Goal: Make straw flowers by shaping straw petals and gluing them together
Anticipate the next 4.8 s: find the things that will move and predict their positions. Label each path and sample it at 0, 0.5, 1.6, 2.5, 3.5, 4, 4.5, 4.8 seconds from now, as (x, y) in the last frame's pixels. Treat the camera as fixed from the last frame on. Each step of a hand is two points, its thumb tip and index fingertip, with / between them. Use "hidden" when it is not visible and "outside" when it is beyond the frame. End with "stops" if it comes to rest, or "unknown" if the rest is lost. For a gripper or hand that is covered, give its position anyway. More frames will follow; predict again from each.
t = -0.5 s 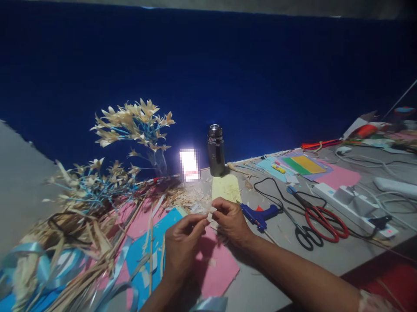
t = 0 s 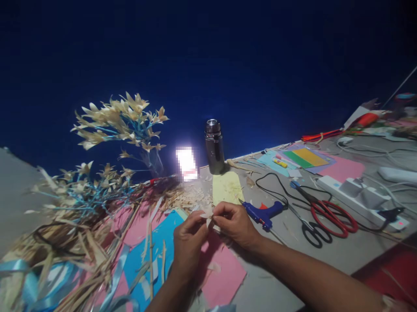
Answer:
small pale straw flower: (208, 216) (208, 216) (213, 225) (216, 234) (208, 225) (205, 224) (205, 221) (210, 224)
left hand: (215, 220)/(212, 220) (211, 219)/(211, 223) (212, 226)/(208, 230) (217, 234)/(213, 236) (212, 224)/(207, 232) (214, 228)/(208, 224) (212, 225)/(211, 228) (212, 226)/(210, 234)
right hand: (210, 219)/(212, 220) (208, 221)/(213, 220) (214, 213)/(216, 226) (211, 221)/(215, 227) (211, 231)/(209, 225) (210, 230)/(209, 228) (209, 227)/(211, 229) (207, 233)/(211, 235)

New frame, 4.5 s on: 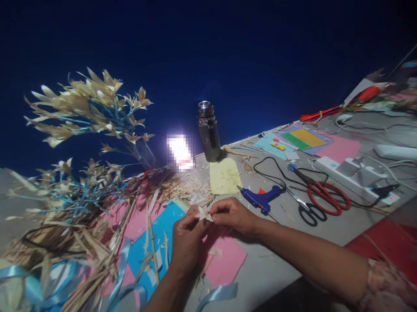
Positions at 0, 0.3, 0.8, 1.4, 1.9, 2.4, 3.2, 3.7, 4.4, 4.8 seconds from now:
left hand: (212, 217)/(210, 221) (212, 219)/(210, 227) (205, 214)/(203, 216) (215, 220)/(213, 220) (202, 213)/(199, 215) (208, 218)/(207, 224) (206, 210)/(203, 216) (207, 211)/(204, 215) (198, 214)/(199, 222) (204, 219)/(206, 224)
right hand: (208, 221)/(211, 222) (207, 227)/(211, 227) (207, 217)/(206, 222) (213, 223)/(213, 230) (206, 230)/(212, 237) (213, 227)/(214, 236) unknown

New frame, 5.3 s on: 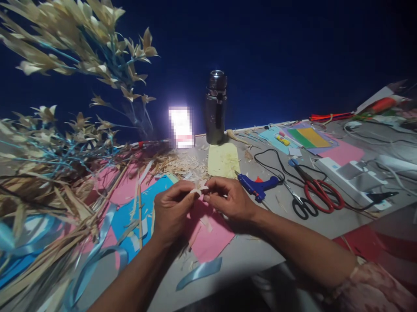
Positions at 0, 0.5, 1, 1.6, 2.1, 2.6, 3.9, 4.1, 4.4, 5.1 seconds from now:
small pale straw flower: (201, 187) (204, 191) (208, 194) (206, 193) (202, 189) (207, 193) (200, 188) (204, 187) (206, 187) (204, 193)
left hand: (198, 191)/(198, 192) (206, 195)/(207, 202) (206, 198)/(209, 205) (206, 198)/(209, 204) (205, 193)/(205, 200) (207, 197)/(209, 204) (197, 183)/(193, 191) (201, 188)/(198, 192) (203, 192)/(202, 191) (201, 194)/(203, 195)
right hand: (205, 199)/(205, 198) (214, 183)/(211, 191) (210, 190)/(215, 195) (212, 194)/(214, 198) (215, 175)/(215, 184) (208, 188)/(215, 196) (203, 189)/(208, 196) (208, 180)/(209, 187) (208, 180)/(214, 188) (208, 190)/(210, 196)

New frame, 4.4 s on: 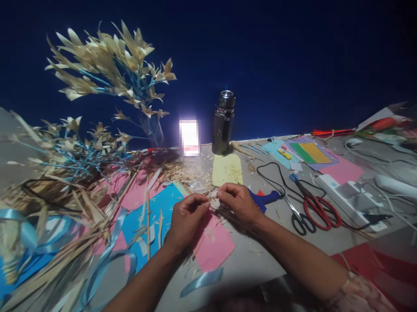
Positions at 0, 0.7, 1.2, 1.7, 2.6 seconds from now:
small pale straw flower: (213, 199) (211, 205) (219, 187) (228, 178) (182, 210)
left hand: (210, 204)/(208, 203) (208, 206)/(210, 207) (189, 188)/(191, 185) unknown
right hand: (216, 194)/(220, 201) (215, 204)/(217, 209) (226, 184)/(227, 191) (232, 178)/(234, 185) (205, 219)/(205, 222)

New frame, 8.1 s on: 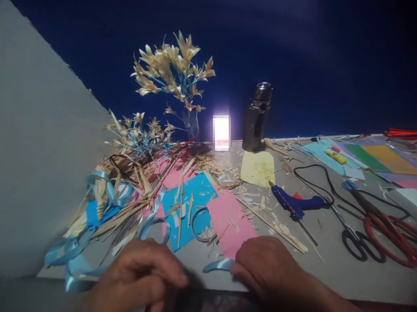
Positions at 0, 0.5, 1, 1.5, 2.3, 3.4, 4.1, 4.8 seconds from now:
left hand: (162, 276)/(183, 284) (135, 221)/(138, 223) (186, 202)/(187, 206) (188, 184)/(186, 192) (217, 156)/(219, 158) (231, 156)/(238, 155) (216, 167)/(213, 171) (231, 168)/(230, 171)
right hand: (235, 272)/(244, 276) (215, 271)/(233, 266) (215, 272)/(232, 267) (214, 266)/(230, 262) (209, 260)/(228, 254) (215, 258)/(224, 253) (215, 250)/(222, 247) (214, 251)/(225, 250)

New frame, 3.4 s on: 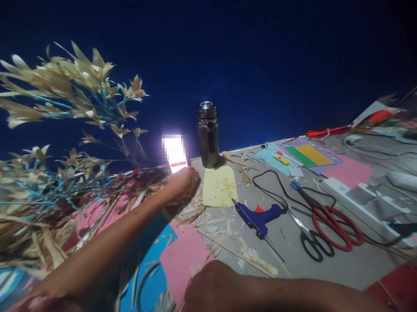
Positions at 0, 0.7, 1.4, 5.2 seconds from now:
left hand: (191, 180)/(200, 177) (172, 199)/(170, 205) (192, 194)/(192, 198) (187, 171)/(188, 176)

